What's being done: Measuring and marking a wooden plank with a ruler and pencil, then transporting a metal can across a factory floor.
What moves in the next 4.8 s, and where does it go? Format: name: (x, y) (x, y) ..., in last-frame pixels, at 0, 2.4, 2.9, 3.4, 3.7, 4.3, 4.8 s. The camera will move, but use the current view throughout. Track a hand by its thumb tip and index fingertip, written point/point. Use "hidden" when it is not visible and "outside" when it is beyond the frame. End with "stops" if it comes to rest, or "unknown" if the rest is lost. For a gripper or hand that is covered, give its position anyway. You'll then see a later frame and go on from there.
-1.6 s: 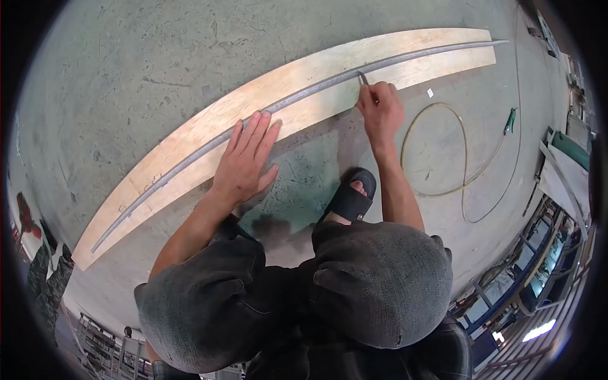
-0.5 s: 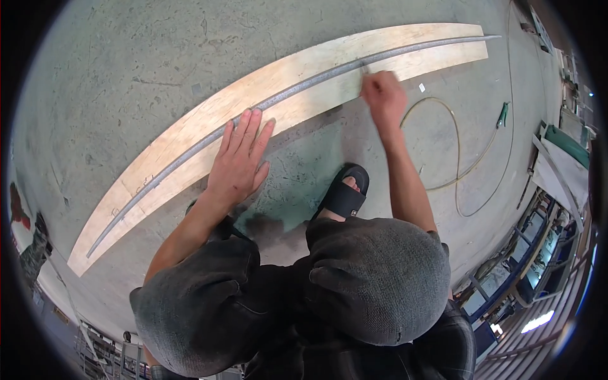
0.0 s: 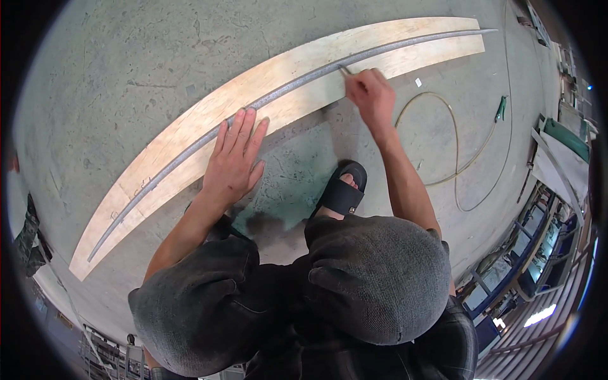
small flat metal blade: (347, 72) (369, 62) (368, 62) (363, 64) (362, 62) (386, 56) (388, 58)
right hand: (351, 80)/(358, 84) (373, 70)/(380, 73) (374, 67)/(379, 73) (369, 68)/(375, 74) (374, 65)/(377, 72) (385, 67)/(389, 70) (383, 65)/(388, 70)

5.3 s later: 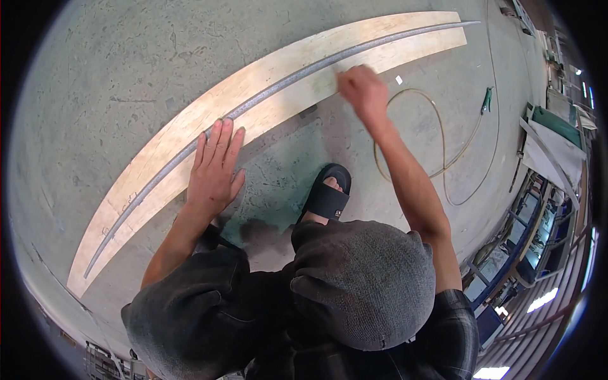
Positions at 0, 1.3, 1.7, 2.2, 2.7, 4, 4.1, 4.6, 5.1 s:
small flat metal blade: (338, 70) (323, 77) (309, 86) (317, 109) (301, 76) (295, 85) (310, 73) (278, 96) (326, 67)
right hand: (347, 76)/(352, 80) (327, 84)/(331, 88) (314, 91)/(320, 95) (314, 116)/(317, 118) (297, 87)/(303, 93) (294, 91)/(298, 97) (303, 87)/(308, 93) (290, 95)/(291, 100) (319, 77)/(325, 83)

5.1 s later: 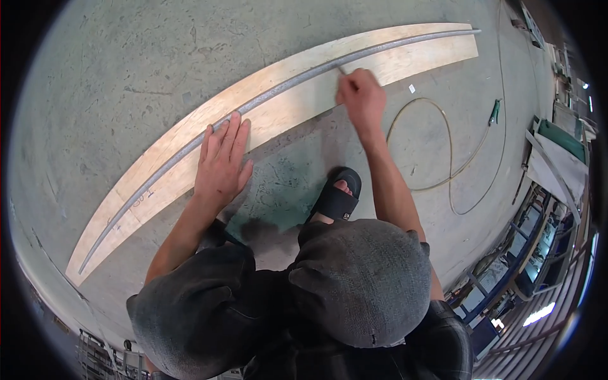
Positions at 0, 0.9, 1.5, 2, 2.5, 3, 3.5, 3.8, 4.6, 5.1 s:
small flat metal blade: (343, 72) (395, 58) (329, 77) (278, 97) (282, 99) (323, 81) (338, 72) (341, 69) (331, 82) (321, 90)
right hand: (336, 81)/(342, 87) (386, 67)/(387, 74) (326, 87)/(330, 92) (292, 103)/(297, 109) (290, 106)/(299, 110) (335, 81)/(340, 88) (338, 83)/(342, 86) (338, 80)/(343, 86) (326, 88)/(333, 96) (331, 91)/(336, 98)

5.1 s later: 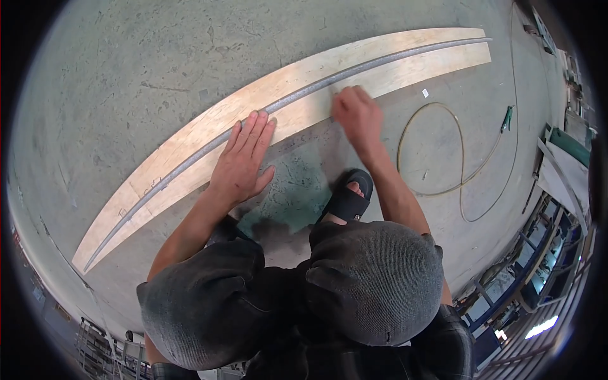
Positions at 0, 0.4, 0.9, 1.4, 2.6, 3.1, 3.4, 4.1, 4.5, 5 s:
small flat metal blade: (335, 92) (335, 90) (340, 88) (302, 100) (358, 82) (369, 71) (368, 70) (392, 67) (343, 96) (335, 90)
right hand: (344, 93)/(350, 100) (341, 94)/(347, 101) (341, 92)/(348, 100) (311, 107)/(317, 113) (356, 88)/(361, 94) (367, 82)/(373, 88) (365, 82)/(371, 88) (384, 74)/(389, 82) (346, 101)/(351, 104) (336, 99)/(342, 106)

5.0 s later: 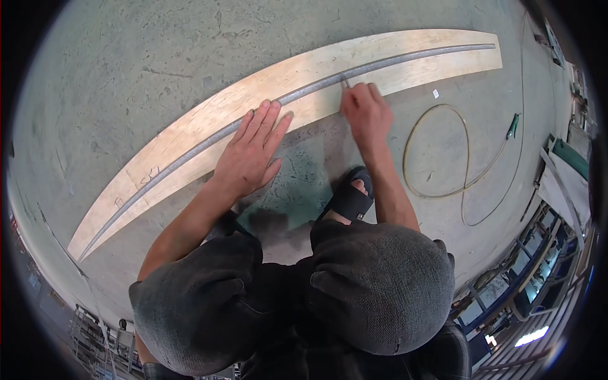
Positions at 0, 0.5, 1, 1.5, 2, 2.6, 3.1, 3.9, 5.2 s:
small flat metal blade: (345, 84) (339, 89) (320, 98) (360, 78) (342, 85) (352, 82) (388, 70) (382, 73) (336, 96)
right hand: (345, 93)/(351, 101) (341, 95)/(346, 103) (333, 100)/(337, 107) (356, 89)/(361, 96) (358, 87)/(363, 94) (362, 86)/(369, 93) (381, 79)/(387, 87) (378, 80)/(382, 86) (339, 105)/(347, 108)

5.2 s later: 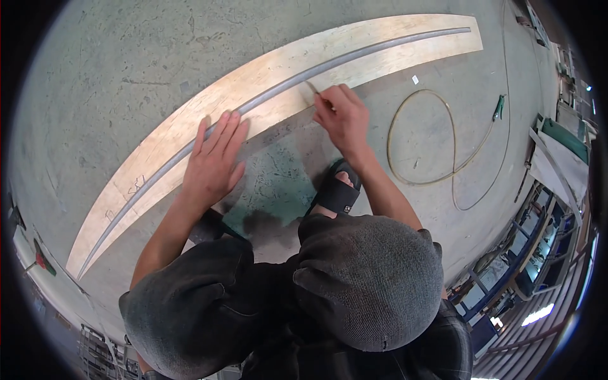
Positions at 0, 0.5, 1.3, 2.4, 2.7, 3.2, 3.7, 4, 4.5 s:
small flat metal blade: (313, 89) (334, 76) (325, 81) (353, 70) (341, 76) (311, 89) (339, 75) (344, 73) (354, 65)
left hand: (241, 164)/(244, 122) (263, 168)/(267, 121) unknown
right hand: (317, 98)/(326, 101) (335, 82)/(340, 86) (335, 87)/(341, 92) (347, 83)/(351, 87) (341, 86)/(345, 91) (326, 89)/(330, 95) (341, 82)/(346, 88) (355, 76)/(361, 82) (357, 73)/(364, 78)

